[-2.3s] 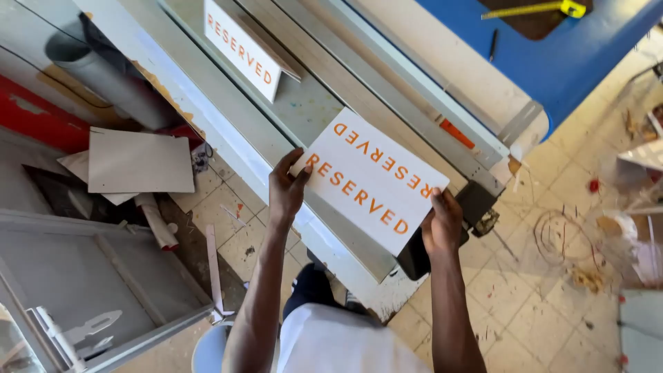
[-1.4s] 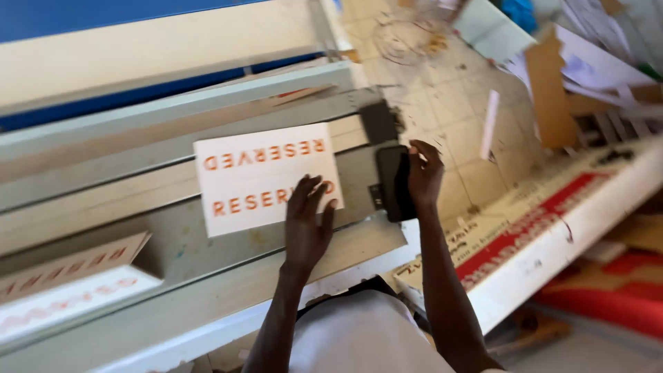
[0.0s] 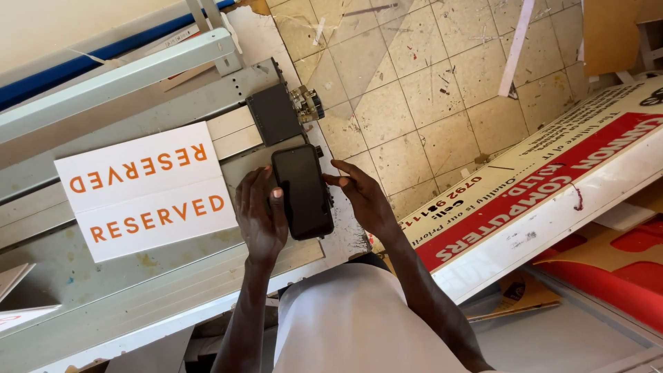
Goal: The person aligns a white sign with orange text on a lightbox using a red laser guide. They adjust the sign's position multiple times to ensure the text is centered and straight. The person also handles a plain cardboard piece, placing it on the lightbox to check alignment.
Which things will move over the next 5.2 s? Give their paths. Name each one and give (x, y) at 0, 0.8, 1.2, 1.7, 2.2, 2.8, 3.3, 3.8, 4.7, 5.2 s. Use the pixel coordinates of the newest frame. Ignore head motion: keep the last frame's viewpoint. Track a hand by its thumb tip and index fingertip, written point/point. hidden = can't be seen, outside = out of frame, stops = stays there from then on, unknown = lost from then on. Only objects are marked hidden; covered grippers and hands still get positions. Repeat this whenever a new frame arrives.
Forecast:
flat white RESERVED sign with orange text: (146, 191) (146, 191) (146, 191) (146, 191) (145, 192) (131, 170) (132, 173) (135, 173) (145, 170) (146, 169)
left hand: (275, 188)/(270, 168) (268, 154)/(249, 133) (272, 154)/(252, 133) (254, 169)/(249, 149) (109, 241)/(83, 235) (97, 231)/(70, 222) (95, 232)/(73, 219) (93, 232)/(75, 217) (97, 229)/(48, 220) (91, 230)/(64, 210)
right hand: (343, 177)/(332, 160) (314, 96)/(304, 84) (312, 96)/(305, 88) (320, 93)/(324, 83) (212, 204)/(201, 184) (195, 176)/(188, 170) stops

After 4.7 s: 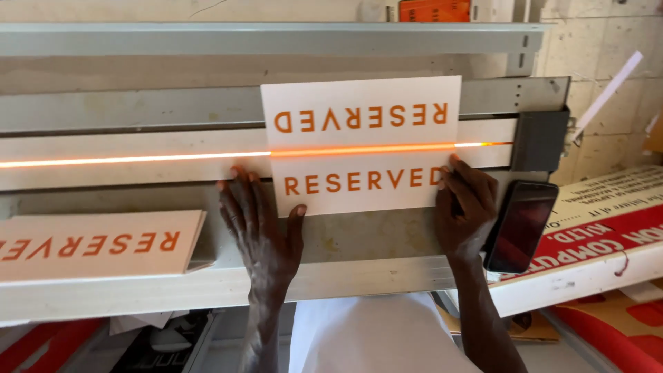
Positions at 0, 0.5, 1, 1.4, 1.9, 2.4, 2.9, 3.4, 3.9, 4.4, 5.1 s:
left hand: (304, 202)/(254, 175) (298, 200)/(276, 170) (293, 199)/(275, 170) (292, 200)/(276, 171) (294, 201)/(276, 172) (297, 198)/(277, 170) (390, 185)/(371, 142) (386, 186)/(369, 144) (386, 184)/(368, 146) (382, 179)/(366, 145) (351, 188)/(332, 154)
right hand: (444, 179)/(442, 170) (440, 179)/(438, 170) (438, 180)/(436, 170) (438, 179)/(436, 172) (439, 180)/(437, 171) (446, 177)/(444, 166) (448, 178)/(446, 167) (445, 180)/(444, 168) (446, 178)/(448, 163) (385, 166)/(374, 136) (383, 165)/(366, 133)

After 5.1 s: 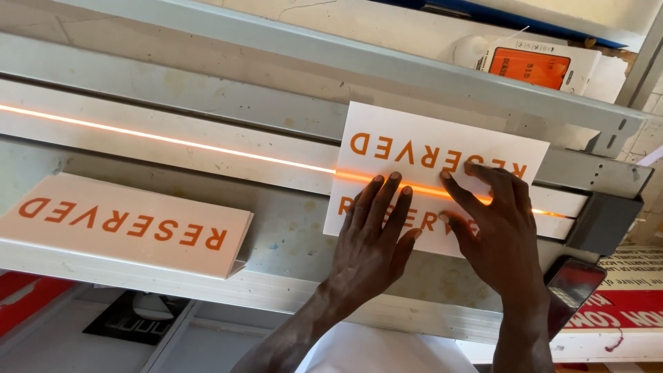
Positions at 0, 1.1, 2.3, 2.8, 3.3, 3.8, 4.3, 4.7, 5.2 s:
left hand: (415, 228)/(408, 191) (417, 222)/(408, 183) (414, 222)/(411, 180) (419, 223)/(422, 185) stops
right hand: (450, 211)/(444, 177) (448, 211)/(445, 177) (452, 216)/(448, 176) (476, 233)/(483, 215) (495, 240)/(504, 225) (497, 240)/(506, 227) (499, 245)/(508, 232) (499, 244)/(508, 232) (504, 242)/(511, 229)

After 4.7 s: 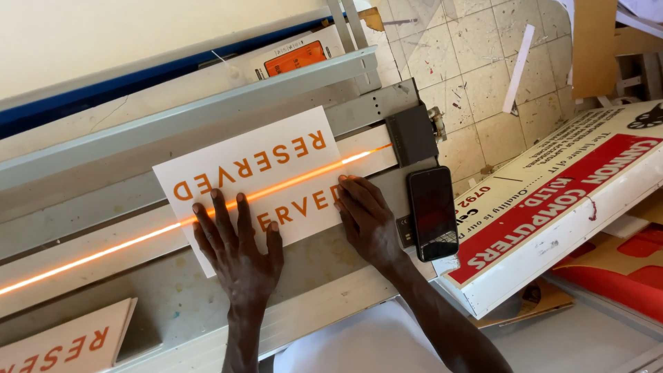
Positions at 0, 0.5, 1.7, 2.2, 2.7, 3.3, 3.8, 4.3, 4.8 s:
right hand: (337, 202)/(336, 189) (340, 199)/(337, 185) (332, 197)/(333, 187) (300, 189)/(298, 144) (316, 182)/(308, 146) (332, 169)/(312, 141) (331, 173)/(311, 145) stops

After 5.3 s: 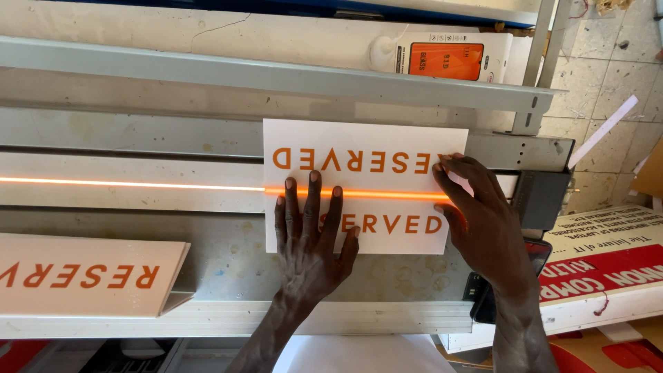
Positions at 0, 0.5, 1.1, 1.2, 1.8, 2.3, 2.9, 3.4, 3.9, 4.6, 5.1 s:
flat white RESERVED sign with orange text: (360, 190) (360, 189) (359, 187) (360, 187) (362, 191) (363, 194) (361, 195) (358, 191) (358, 191) (358, 199) (360, 210)
left hand: (352, 225)/(338, 189) (352, 224)/(339, 188) (365, 218)/(338, 192) (379, 222)/(354, 182) (425, 233)/(405, 179) (425, 231)/(405, 172) (423, 230)/(403, 172) (419, 229)/(400, 172) (406, 220)/(395, 171) (422, 228)/(402, 168) (420, 231)/(402, 173)
right hand: (441, 204)/(436, 169) (436, 203)/(432, 170) (436, 200)/(429, 166) (434, 195)/(427, 161) (435, 195)/(426, 161) (438, 198)/(433, 171) (436, 194)/(430, 170) (417, 178)/(406, 147) (391, 187)/(372, 165) (336, 338)/(317, 302) (467, 227)/(459, 202)

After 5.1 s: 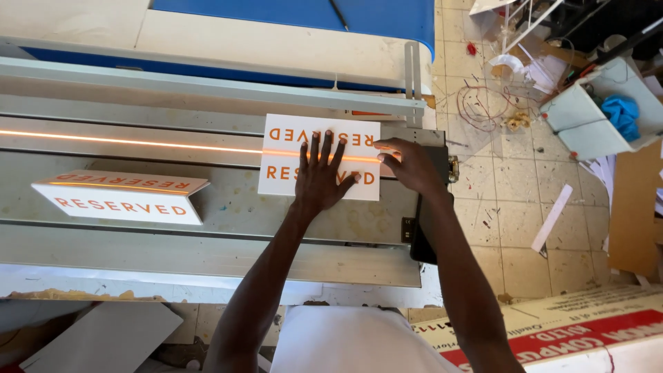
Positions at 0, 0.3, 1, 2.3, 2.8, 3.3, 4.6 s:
left hand: (360, 178)/(344, 140) (360, 178)/(343, 140) (351, 178)/(344, 140) (331, 163)/(313, 131) (331, 164)/(314, 132) (328, 161)/(311, 128) (267, 167)/(263, 157)
right hand: (380, 157)/(374, 144) (367, 170)/(375, 137) (344, 182)/(355, 151) (339, 184)/(355, 151) (357, 195)/(358, 148) (356, 194)/(359, 149) (361, 191)/(355, 151)

